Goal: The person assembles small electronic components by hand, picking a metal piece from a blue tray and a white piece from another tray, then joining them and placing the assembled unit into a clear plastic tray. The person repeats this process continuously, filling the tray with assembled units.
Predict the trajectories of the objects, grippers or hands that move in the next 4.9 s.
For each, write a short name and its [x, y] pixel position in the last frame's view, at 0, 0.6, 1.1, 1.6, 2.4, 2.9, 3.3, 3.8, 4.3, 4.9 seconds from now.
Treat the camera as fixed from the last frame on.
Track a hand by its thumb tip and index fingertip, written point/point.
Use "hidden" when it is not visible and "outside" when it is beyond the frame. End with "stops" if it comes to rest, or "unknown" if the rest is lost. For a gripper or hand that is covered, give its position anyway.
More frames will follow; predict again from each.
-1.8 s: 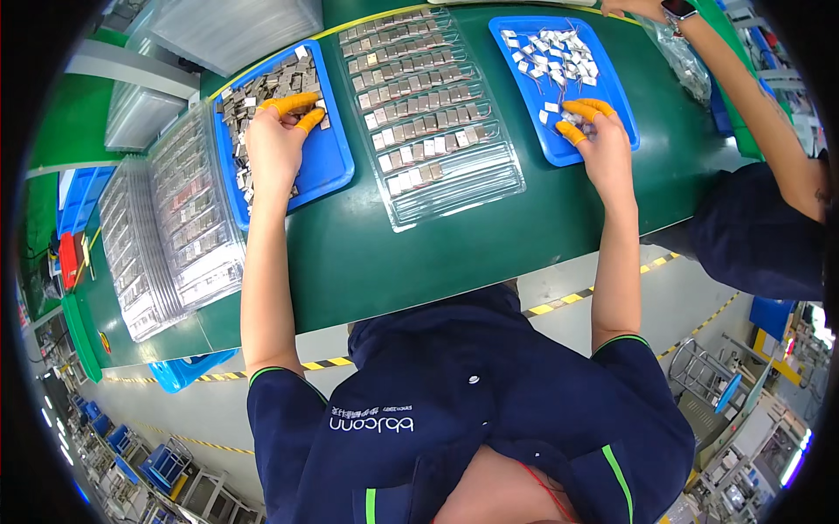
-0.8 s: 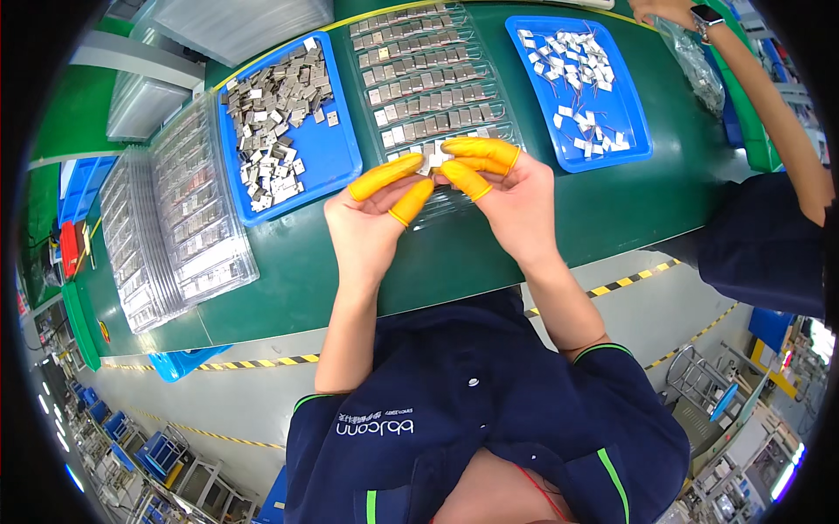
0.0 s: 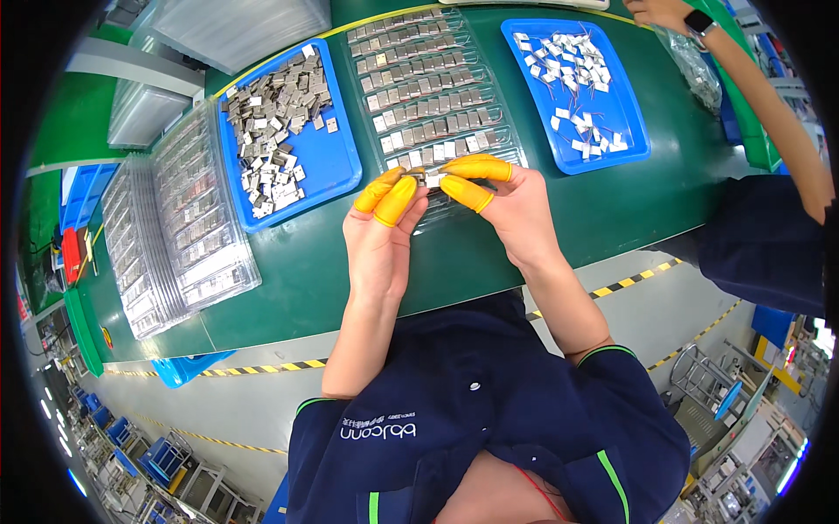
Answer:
small metal shell: [414, 172] [423, 190] [432, 201] [440, 208] [459, 171] stops
white wired component: [434, 179] [448, 188] [447, 201] [450, 211] hidden hidden hidden hidden hidden hidden
small metal shell: hidden hidden hidden hidden hidden hidden hidden hidden [430, 182] [458, 214]
white wired component: hidden hidden hidden hidden hidden hidden hidden [623, 135] [452, 178] [472, 213]
left hand: [399, 192]/[398, 171] [407, 204]/[404, 184] [420, 213]/[418, 193] [433, 218]/[426, 195] [370, 204]/[355, 176] [311, 159]/[298, 147] [325, 125]/[305, 125] [318, 128]/[304, 121] [424, 202]/[414, 175] [446, 230]/[443, 209]
right hand: [452, 188]/[449, 168] [465, 191]/[461, 176] [462, 201]/[459, 186] [459, 220]/[458, 201] [479, 182]/[481, 169] [572, 132]/[587, 112] [588, 138]/[598, 127] [597, 120]/[606, 111] [465, 182]/[463, 161] [485, 217]/[482, 200]

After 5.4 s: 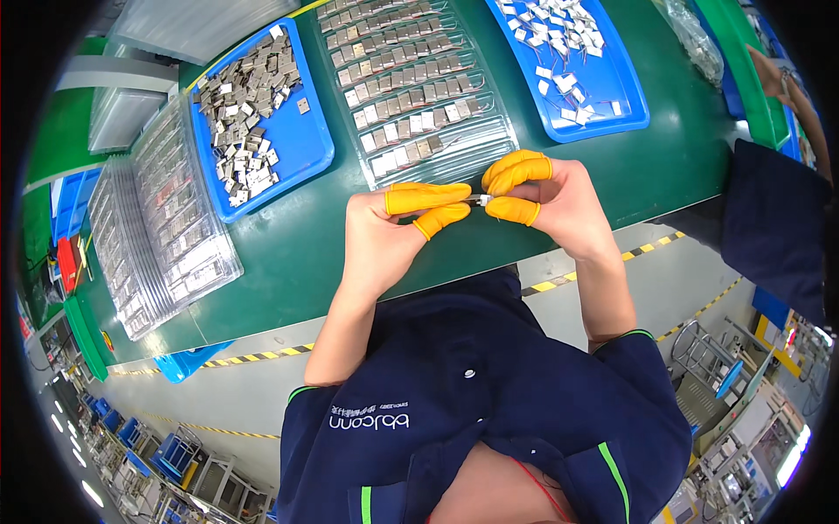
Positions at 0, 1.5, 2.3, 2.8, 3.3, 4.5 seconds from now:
small metal shell: [472, 200] [453, 139] stops
small metal shell: [303, 105] [303, 105] [303, 105] [304, 104] [322, 134] [438, 182]
white wired component: hidden hidden hidden [550, 78] [536, 92] [450, 185]
left hand: [456, 211]/[457, 187] [445, 203]/[441, 157] [263, 147]/[255, 132] [303, 117]/[289, 103] [314, 147]/[308, 128] [432, 198]/[426, 175]
right hand: [491, 210]/[489, 186] [488, 140]/[483, 127] [556, 102]/[562, 81] [563, 88]/[565, 70] [547, 105]/[549, 85] [471, 192]/[469, 169]

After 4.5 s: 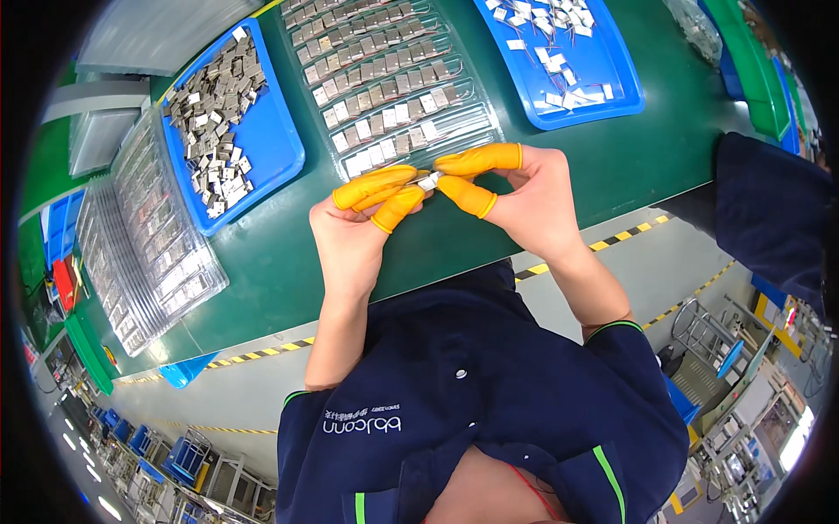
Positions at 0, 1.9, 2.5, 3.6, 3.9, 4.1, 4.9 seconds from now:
small metal shell: [416, 179] [443, 125] stops
small metal shell: hidden hidden [241, 115] [374, 163] [417, 219] [435, 239] [456, 122]
white wired component: hidden hidden [521, 45] [386, 151] [428, 223] [445, 240] hidden
left hand: [410, 196]/[403, 172] [255, 193]/[242, 173] [238, 129]/[221, 123] [370, 180]/[362, 154] [403, 227]/[403, 207] [421, 245]/[425, 224] [307, 211]/[299, 186]
right hand: [452, 188]/[449, 163] [481, 131]/[469, 113] [536, 54]/[542, 40] [411, 157]/[400, 132] [437, 229]/[422, 194] [450, 248]/[436, 218] [482, 129]/[475, 118]

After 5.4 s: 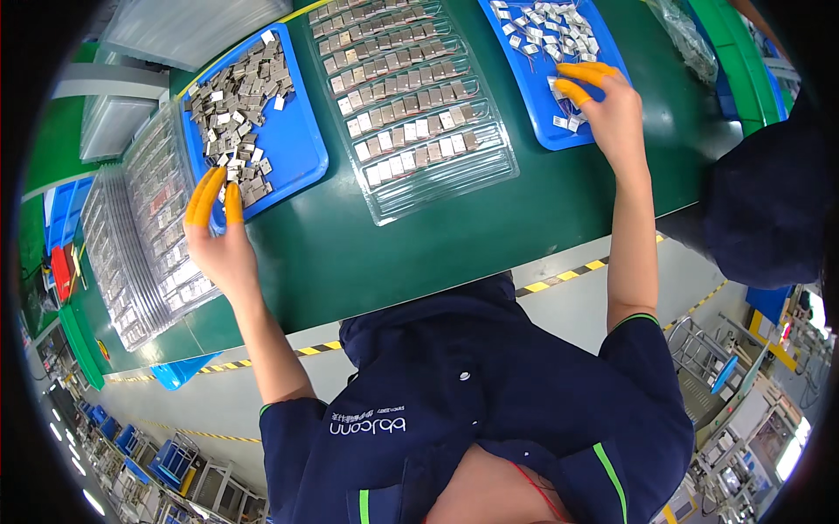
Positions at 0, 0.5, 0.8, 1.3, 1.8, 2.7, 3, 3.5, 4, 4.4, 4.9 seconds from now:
small metal shell: hidden [259, 118] [269, 110] [272, 104] [407, 185] [433, 186] [421, 172] [444, 195] [464, 206] [463, 157] [484, 135]
white wired component: hidden [561, 75] [582, 80] [565, 85] [424, 178] [446, 190] [453, 194] [463, 200] [472, 205] hidden hidden
left hand: [235, 191]/[221, 174] [243, 136]/[229, 125] [252, 128]/[239, 118] [270, 119]/[253, 116] [402, 202]/[390, 176] [433, 207]/[421, 177] [423, 190]/[413, 157] [432, 195]/[424, 169] [461, 212]/[456, 190] [436, 159]/[425, 131] [458, 189]/[466, 135]
right hand: [566, 86]/[569, 69] [569, 80]/[576, 74] [575, 88]/[583, 80] [569, 92]/[575, 76] [444, 187]/[441, 159] [465, 208]/[462, 187] [463, 188]/[475, 152] [465, 191]/[458, 170] [482, 214]/[476, 202] [492, 173]/[485, 151] [507, 145]/[501, 132]

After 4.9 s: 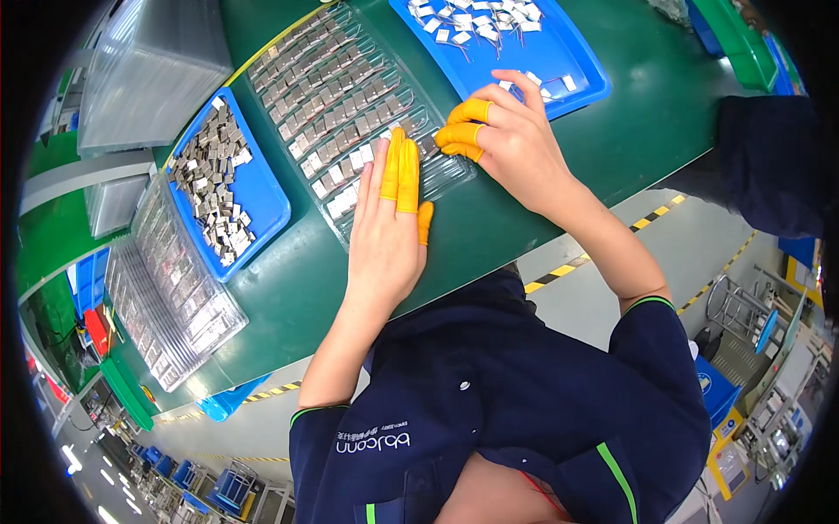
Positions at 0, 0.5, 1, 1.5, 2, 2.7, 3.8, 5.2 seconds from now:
small metal shell: [434, 141] hidden hidden hidden [384, 155] stops
small metal shell: hidden hidden hidden hidden hidden hidden [350, 208] [369, 236]
white wired component: hidden hidden hidden hidden hidden [509, 42] [420, 116] [359, 242]
left hand: [420, 202]/[411, 148] [442, 213]/[427, 158] [445, 215]/[430, 158] [450, 216]/[430, 157] [289, 204]/[256, 179] [242, 182]/[230, 173] [322, 232]/[319, 207] [344, 260]/[335, 237]
right hand: [461, 145]/[451, 134] [453, 144]/[444, 133] [471, 156]/[465, 142] [529, 92]/[535, 63] [506, 42]/[511, 12] [511, 50]/[515, 30] [432, 123]/[423, 97] [368, 253]/[365, 236]

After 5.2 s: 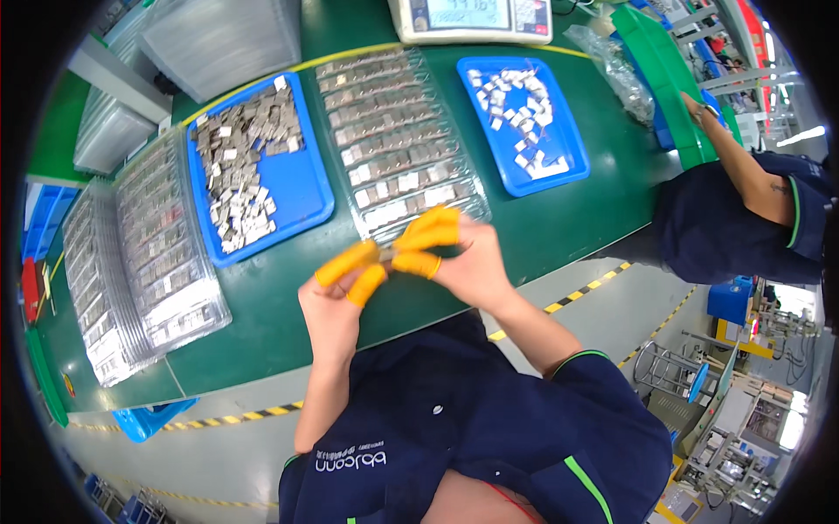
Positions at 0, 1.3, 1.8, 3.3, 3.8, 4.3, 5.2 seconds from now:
small metal shell: hidden [289, 144] [295, 144] [398, 216] [399, 227] [410, 298] [393, 240]
white wired component: hidden hidden [487, 108] [419, 209] [415, 222] [421, 300] hidden
left hand: [370, 270]/[363, 248] [283, 157]/[263, 145] [288, 156]/[281, 143] [394, 232]/[382, 209] [397, 242]/[382, 221] [406, 305]/[401, 288] [313, 253]/[306, 229]
right hand: [402, 265]/[404, 249] [527, 125]/[528, 115] [498, 109]/[505, 101] [432, 212]/[433, 191] [424, 227]/[421, 207] [423, 304]/[412, 279] [414, 250]/[411, 240]

